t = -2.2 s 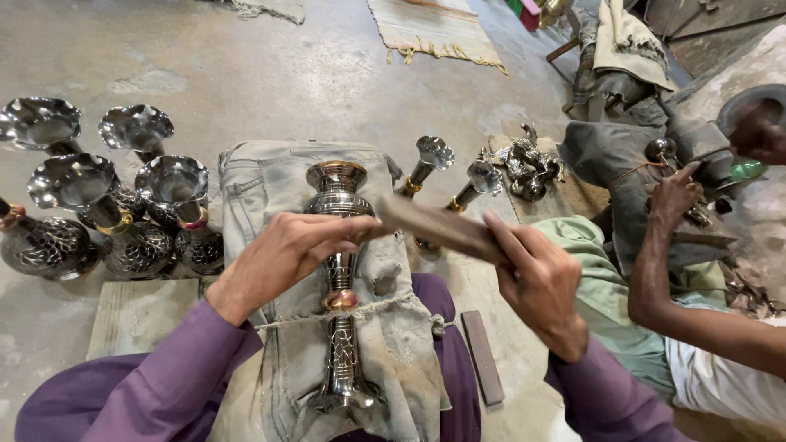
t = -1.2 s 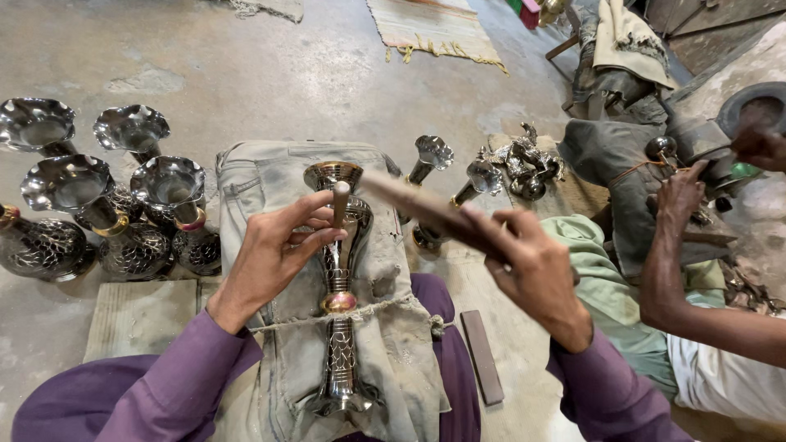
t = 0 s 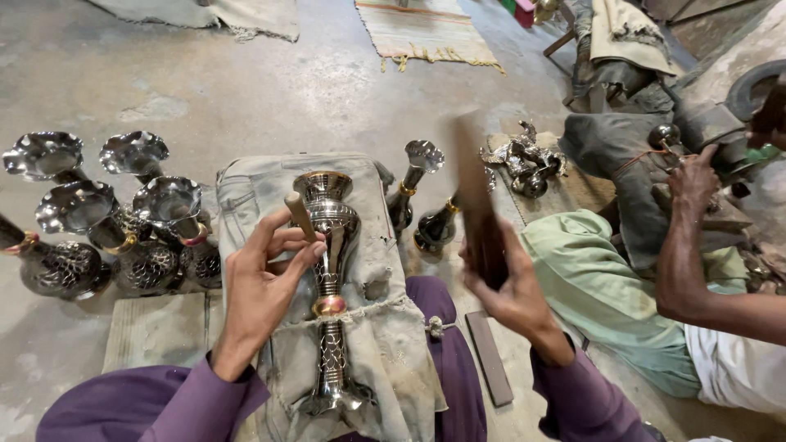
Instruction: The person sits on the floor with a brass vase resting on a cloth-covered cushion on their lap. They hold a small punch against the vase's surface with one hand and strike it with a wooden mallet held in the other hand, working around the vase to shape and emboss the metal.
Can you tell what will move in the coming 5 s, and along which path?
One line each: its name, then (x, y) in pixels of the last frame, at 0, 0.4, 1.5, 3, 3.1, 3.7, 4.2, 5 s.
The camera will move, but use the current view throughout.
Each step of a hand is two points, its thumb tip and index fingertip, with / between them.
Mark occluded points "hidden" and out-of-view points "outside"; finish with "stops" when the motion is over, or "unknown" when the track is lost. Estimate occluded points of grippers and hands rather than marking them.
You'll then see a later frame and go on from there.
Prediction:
wooden mallet stick: (479, 215) (449, 238) (371, 159) (414, 176) (423, 201) (445, 237) (413, 210) (411, 185)
small punch: (302, 220) (307, 221) (298, 224) (347, 215) (359, 218) (375, 229) (312, 221) (343, 217)
left hand: (317, 246)/(305, 207) (323, 247)/(305, 210) (322, 248)/(298, 217) (345, 242)/(340, 205) (347, 242)/(353, 204) (359, 250)/(377, 219) (330, 244)/(307, 209) (337, 243)/(335, 207)
right hand: (459, 272)/(470, 219) (416, 308)/(414, 271) (404, 162)/(356, 140) (459, 214)/(437, 158) (466, 235)/(446, 180) (466, 281)/(467, 231) (447, 227)/(422, 187) (453, 200)/(427, 156)

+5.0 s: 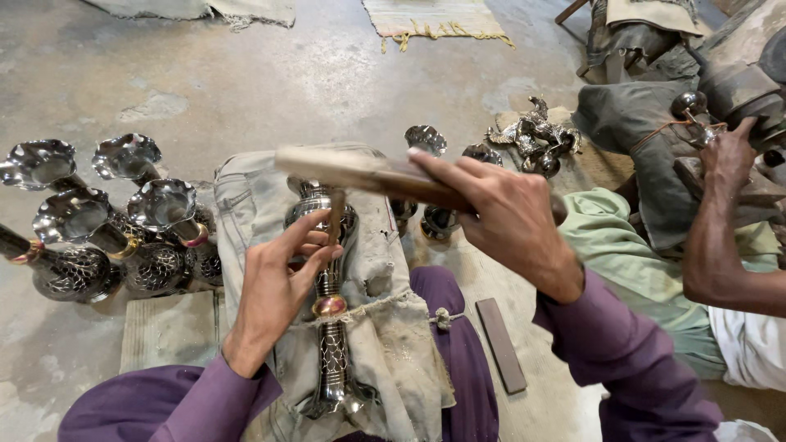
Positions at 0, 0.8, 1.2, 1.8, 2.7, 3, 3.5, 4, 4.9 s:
wooden mallet stick: (405, 182) (495, 260) (451, 210) (392, 163) (377, 165) (392, 225) (328, 391) (317, 426) (413, 196)
small punch: (335, 219) (375, 260) (313, 220) (309, 219) (299, 222) (234, 267) (268, 317) (272, 325) (324, 222)
left hand: (330, 247)/(326, 209) (351, 274)/(385, 248) (320, 252)/(310, 209) (311, 247)/(304, 207) (314, 252)/(293, 218) (269, 288)/(241, 266) (301, 331)/(269, 315) (296, 349)/(276, 319) (329, 244)/(317, 205)
right hand: (451, 195)/(419, 151) (468, 281)/(480, 246) (465, 251)/(469, 204) (447, 177)/(414, 134) (433, 183)/(386, 144) (433, 280)/(425, 233) (376, 407)/(372, 368) (374, 439)/(359, 395) (433, 276)/(443, 221)

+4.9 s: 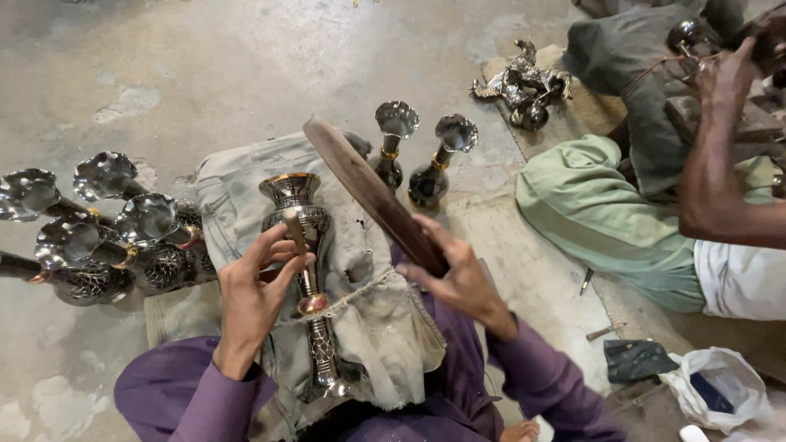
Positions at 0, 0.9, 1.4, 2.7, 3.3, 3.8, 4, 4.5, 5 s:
wooden mallet stick: (378, 200) (362, 184) (332, 201) (365, 180) (404, 195) (469, 236) (430, 256) (334, 378) (289, 441)
small punch: (297, 238) (300, 236) (280, 250) (317, 231) (359, 224) (372, 244) (368, 244) (272, 314) (255, 319)
left hand: (305, 257)/(289, 224) (309, 255)/(292, 223) (310, 263)/(274, 241) (328, 249)/(309, 222) (351, 250)/(355, 215) (345, 257)/(367, 236) (342, 254)/(365, 227) (299, 332)/(273, 305) (282, 333)/(256, 310)
right hand: (402, 273)/(409, 219) (410, 185)/(367, 151) (386, 184)/(336, 164) (416, 202)/(392, 155) (447, 236)/(436, 190) (443, 274)/(462, 241) (444, 299)/(450, 261) (357, 402)/(357, 366) (353, 419)/(326, 403)

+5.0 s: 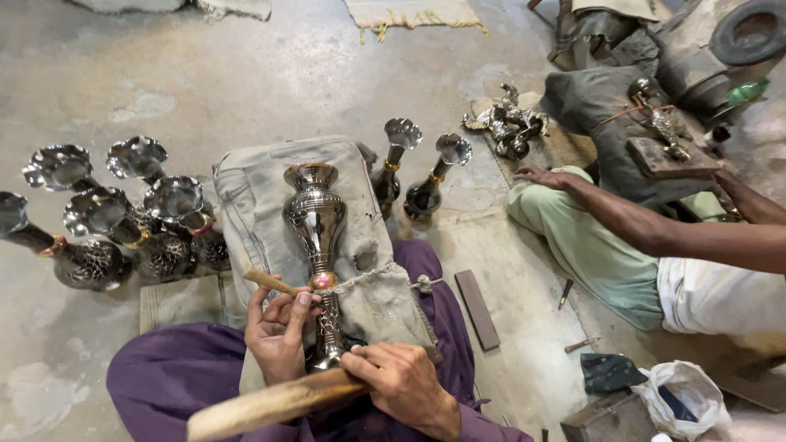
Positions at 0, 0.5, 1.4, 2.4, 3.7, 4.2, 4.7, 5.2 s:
wooden mallet stick: (307, 393) (482, 269) (361, 139) (392, 177) (395, 147) (436, 196) (411, 248) (430, 241)
small punch: (276, 285) (277, 224) (304, 214) (300, 218) (337, 203) (370, 210) (377, 235) (375, 228)
left hand: (302, 298)/(277, 278) (296, 241)/(273, 215) (317, 230)/(298, 204) (319, 231)/(291, 207) (338, 223)/(332, 194) (360, 226)/(368, 198) (351, 238)/(376, 220) (344, 234)/(379, 212)
right hand: (366, 380)/(345, 357) (408, 299)/(432, 279) (413, 190)/(398, 132) (430, 174)/(389, 149) (437, 199)/(434, 143) (431, 253)/(435, 222) (423, 288)/(431, 256) (433, 282)/(442, 254)

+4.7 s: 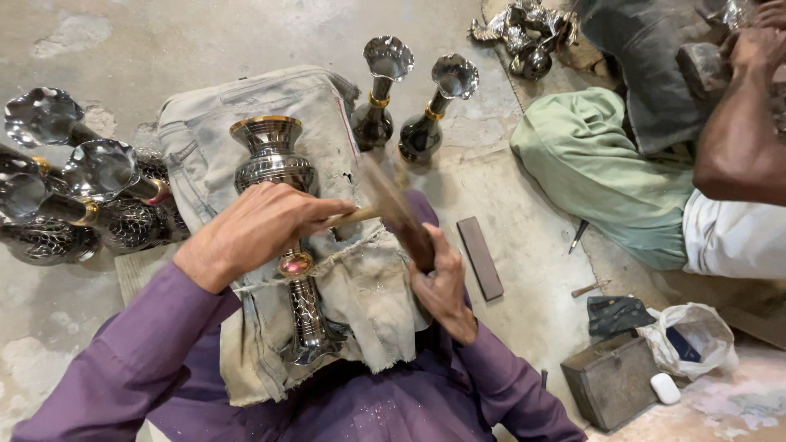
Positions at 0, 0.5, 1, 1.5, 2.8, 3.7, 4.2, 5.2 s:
wooden mallet stick: (399, 215) (422, 207) (413, 229) (446, 228) (409, 158) (308, 173) (254, 151) (378, 184)
small punch: (350, 217) (345, 211) (342, 220) (294, 188) (291, 195) (241, 190) (244, 184) (301, 168)
left hand: (317, 224)/(347, 198) (306, 221)/(349, 190) (315, 227)/(350, 204) (291, 209)/(311, 173) (274, 213)/(291, 179) (248, 205)/(226, 174) (255, 202)/(232, 170) (283, 196)/(300, 151)
right hand: (415, 260)/(423, 225) (426, 255)/(436, 223) (416, 262)/(425, 237) (423, 260)/(432, 249) (426, 220)/(433, 170) (412, 188)/(329, 154) (375, 200)/(308, 134) (404, 244)/(407, 189)

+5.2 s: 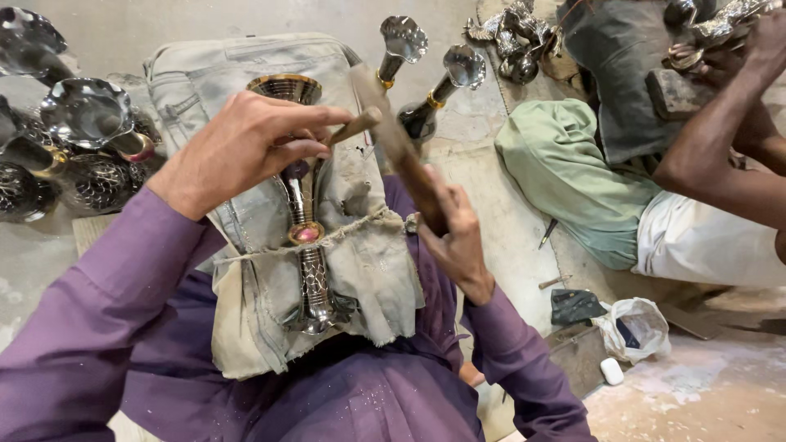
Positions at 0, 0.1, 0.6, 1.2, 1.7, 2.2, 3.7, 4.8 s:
wooden mallet stick: (403, 157) (403, 190) (455, 185) (411, 151) (398, 135) (485, 143) (433, 166) (408, 131)
small punch: (350, 128) (356, 137) (358, 154) (349, 146) (331, 126) hidden (264, 99) (299, 131)
left hand: (328, 153)/(352, 110) (330, 158)/(359, 119) (326, 166)/(357, 138) (316, 155)/(349, 131) (308, 149)/(323, 114) (400, 354)/(405, 359) (286, 135)/(258, 67) (295, 156)/(307, 113)
right hand: (419, 219)/(433, 163) (417, 232)/(416, 178) (446, 217)/(460, 193) (439, 208)/(445, 179) (449, 203)/(447, 160) (420, 221)/(441, 185) (387, 236)/(393, 229) (480, 159)/(459, 113)

